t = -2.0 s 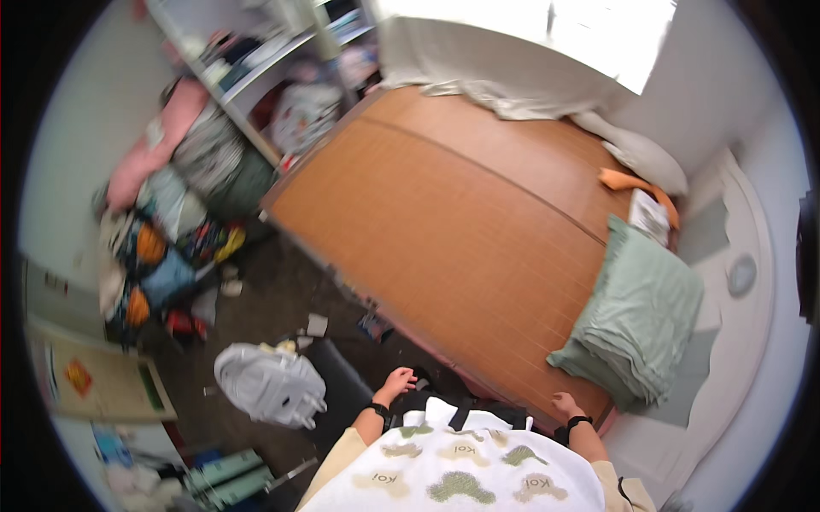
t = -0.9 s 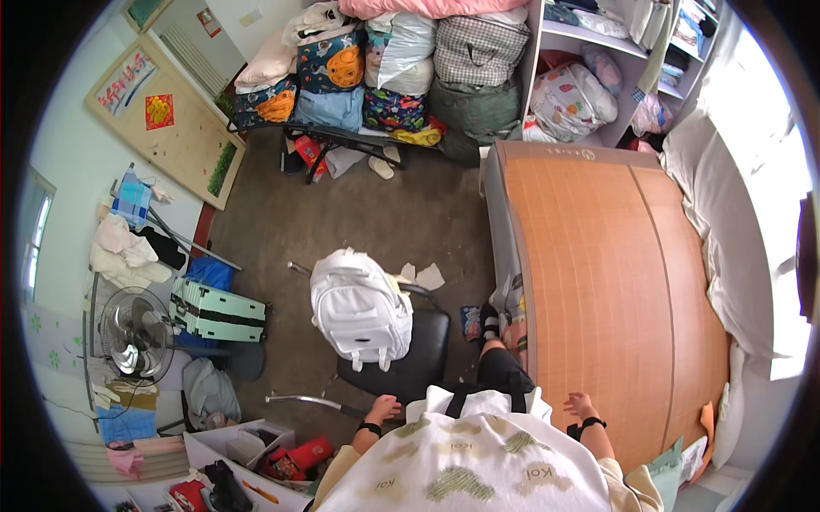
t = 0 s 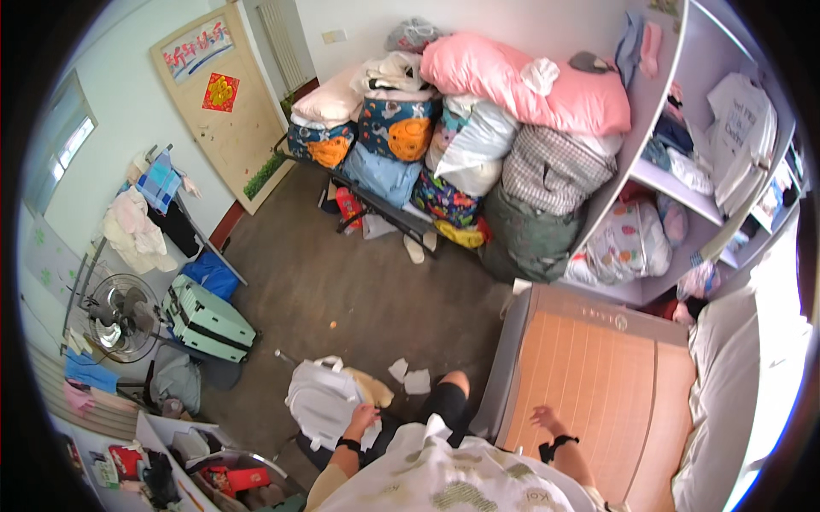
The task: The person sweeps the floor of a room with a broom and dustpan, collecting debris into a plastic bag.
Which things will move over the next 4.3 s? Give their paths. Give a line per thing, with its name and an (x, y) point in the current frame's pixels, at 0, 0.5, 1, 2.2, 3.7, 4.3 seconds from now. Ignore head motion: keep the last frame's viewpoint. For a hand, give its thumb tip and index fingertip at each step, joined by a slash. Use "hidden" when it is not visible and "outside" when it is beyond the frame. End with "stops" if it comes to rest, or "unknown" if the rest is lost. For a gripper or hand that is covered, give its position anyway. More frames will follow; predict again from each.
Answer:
left hand: (369, 406)/(370, 407) (344, 336)/(347, 337) (301, 321)/(303, 321) (223, 271)/(224, 273) (248, 120)/(251, 122) (291, 88)/(294, 89)
right hand: (536, 407)/(528, 410) (508, 298)/(504, 300) (414, 218)/(414, 222) (251, 171)/(251, 174) (286, 102)/(285, 104) (323, 86)/(323, 87)

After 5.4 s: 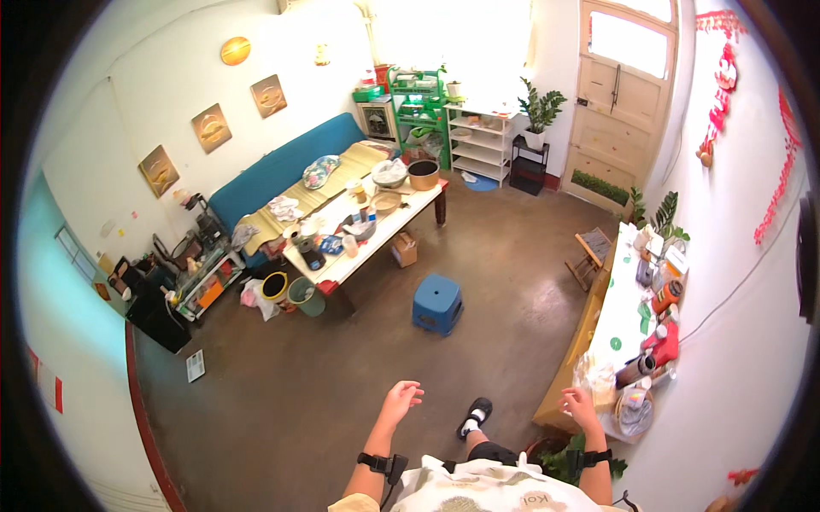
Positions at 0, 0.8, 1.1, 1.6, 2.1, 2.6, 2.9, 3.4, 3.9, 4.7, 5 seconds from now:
cream and red door with window: (618, 109) (618, 109) (618, 109) (618, 109) (618, 109) (618, 109) (618, 109) (619, 103) (620, 111) (661, 141) (679, 155)
left hand: (413, 388)/(418, 385) (436, 247)/(438, 249) (479, 190)/(480, 192) (517, 161)/(517, 163) (514, 145)/(515, 147) (531, 123)/(532, 124) (522, 125)/(522, 127) (521, 123)/(521, 125) (503, 123)/(503, 125) (543, 133)/(544, 136) (558, 139)/(559, 142)
right hand: (566, 395)/(563, 393) (549, 247)/(547, 247) (573, 225)/(572, 226) (599, 196)/(597, 197) (586, 156)/(587, 155) (586, 128)/(588, 127) (592, 121)/(597, 118) (595, 116)/(599, 114) (597, 119)/(600, 118) (630, 153)/(636, 154) (644, 175)/(650, 178)

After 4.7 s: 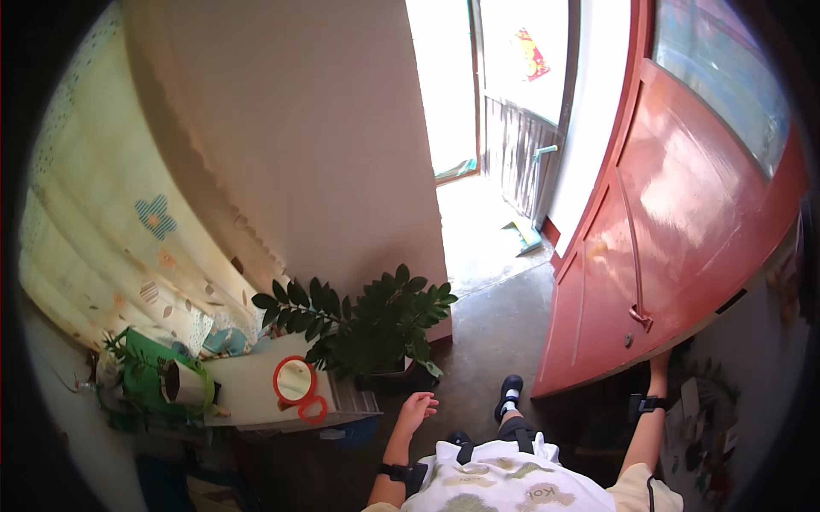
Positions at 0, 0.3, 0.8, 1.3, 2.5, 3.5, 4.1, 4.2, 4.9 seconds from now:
teal long-handled dustpan: (527, 237) (527, 237) (527, 237) (527, 237) (519, 226) (485, 226) (463, 281) (491, 284) (497, 341)
cream and red door with window: (666, 218) (689, 224) (678, 260) (723, 380) stops
left hand: (427, 397)/(433, 395) (465, 376)/(469, 376) (524, 307)/(526, 309) (524, 259)/(524, 262) (465, 208)/(466, 211) (475, 216)/(473, 218) (485, 213)/(480, 223) (486, 223)/(482, 234) (528, 294)/(534, 293)
right hand: (658, 336)/(665, 325) (684, 358)/(690, 353) (676, 410)/(678, 411) (589, 385)/(586, 386) (547, 169)/(541, 165) (480, 180)/(485, 182) (473, 218)/(478, 228) (477, 223)/(482, 233) (464, 227)/(466, 236)

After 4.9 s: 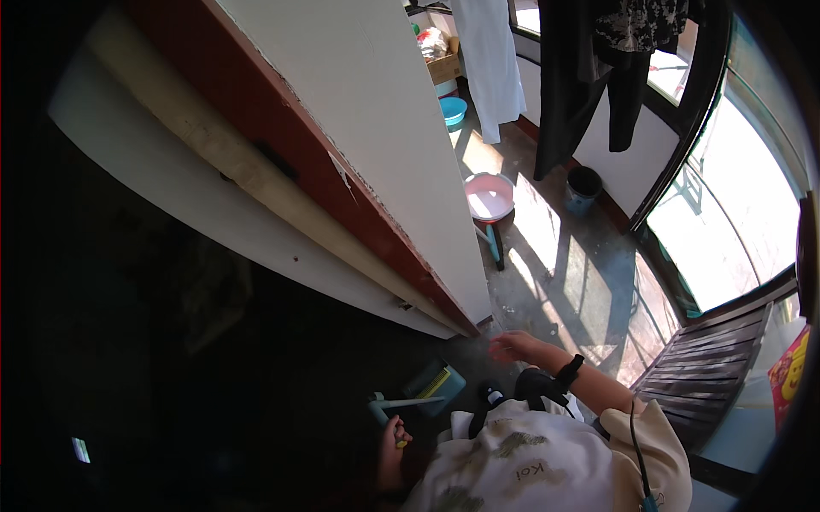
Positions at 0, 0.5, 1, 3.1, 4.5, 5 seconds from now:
teal long-handled dustpan: (433, 387) (409, 409) (428, 390) (369, 400) (309, 405) (307, 409)
teal broom: (488, 241) (488, 241) (477, 220) hidden (359, 363) (297, 343)
left hand: (395, 418)/(398, 424) (373, 427)/(380, 426) (436, 444)/(441, 443) (364, 432)/(369, 434) (288, 424)/(288, 428) (288, 434)/(293, 434)
right hand: (498, 338)/(490, 342) (482, 251)/(478, 258) (460, 212)/(456, 197) (472, 312)/(480, 314) (373, 359)/(374, 362) (312, 337)/(317, 336)

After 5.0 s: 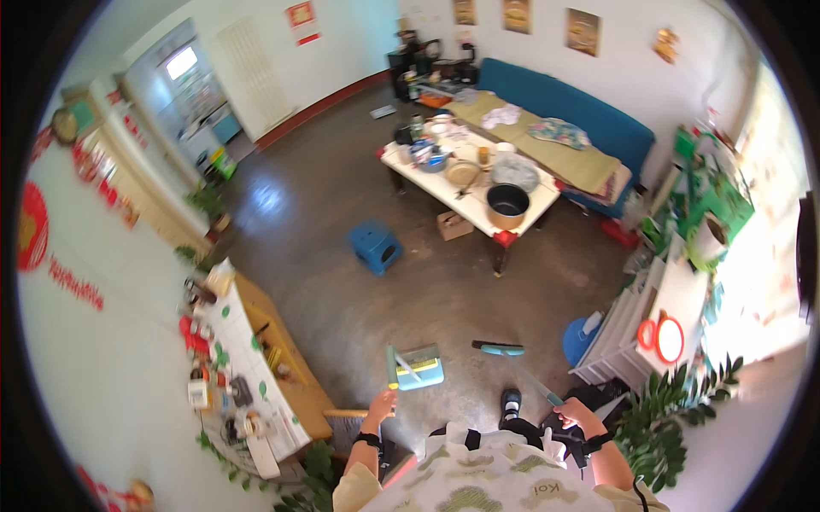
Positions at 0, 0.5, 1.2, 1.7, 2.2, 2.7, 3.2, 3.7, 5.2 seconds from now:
teal long-handled dustpan: (416, 367) (417, 369) (417, 369) (417, 369) (417, 369) (417, 369) (416, 365) (414, 366) (291, 263)
teal broom: (521, 369) (525, 368) (529, 362) (527, 358) (517, 351) (515, 354) (519, 354) (496, 349) (304, 203)
left hand: (393, 396)/(395, 396) (367, 499)/(356, 500) (434, 490)/(433, 494) (481, 496)/(479, 500) (500, 497)/(501, 501) (504, 502)/(504, 507) (401, 373)/(381, 370) (388, 365)/(380, 372) (256, 238)/(259, 245)
right hand: (554, 411)/(557, 416) (571, 368)/(572, 362) (576, 364)/(575, 357) (583, 357)/(576, 350) (557, 339)/(556, 338) (559, 345)/(553, 343) (583, 373)/(587, 371) (544, 355)/(551, 354) (328, 191)/(329, 189)

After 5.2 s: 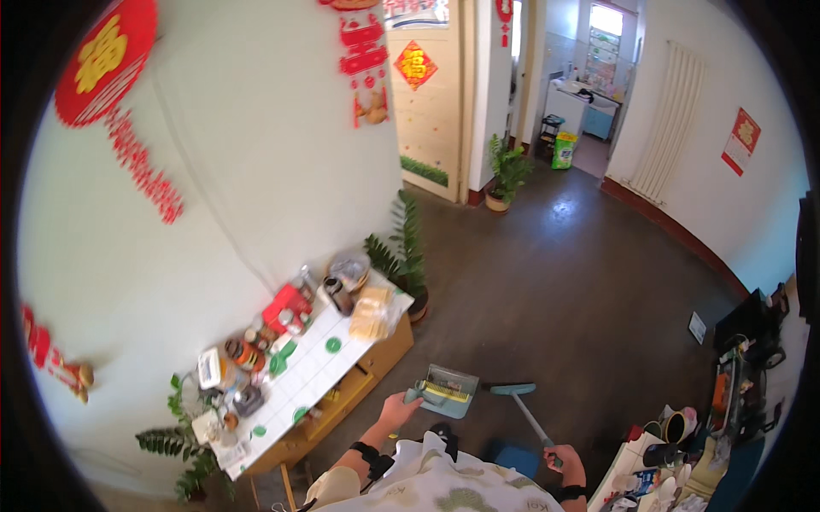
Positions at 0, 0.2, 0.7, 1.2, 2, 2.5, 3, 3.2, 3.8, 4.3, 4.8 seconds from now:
teal long-handled dustpan: (447, 392) (462, 357) (485, 272) (464, 226) (412, 181) (374, 173) (330, 164) (316, 164) (277, 199) (245, 233) (217, 264)
teal broom: (525, 412) (544, 384) (563, 288) (509, 202) (434, 145) (387, 135) (350, 134) (330, 137) (276, 163) (237, 178) (193, 221)
left hand: (422, 402)/(415, 407) (448, 358)/(438, 364) (470, 261)/(464, 266) (459, 197)/(455, 205) (415, 153)/(414, 159) (374, 143)/(374, 148) (329, 137)/(329, 142) (314, 137)/(316, 141) (273, 164)/(275, 168) (239, 195)/(241, 197) (202, 230)/(204, 234)
right hand: (546, 449)/(548, 452) (558, 423)/(560, 425) (573, 311)/(576, 312) (545, 222)/(542, 222) (471, 143)/(463, 142) (418, 128)/(413, 128) (373, 124)/(368, 125) (348, 126)/(344, 128) (295, 146)/(292, 148) (254, 164)/(254, 164) (209, 203)/(209, 203)

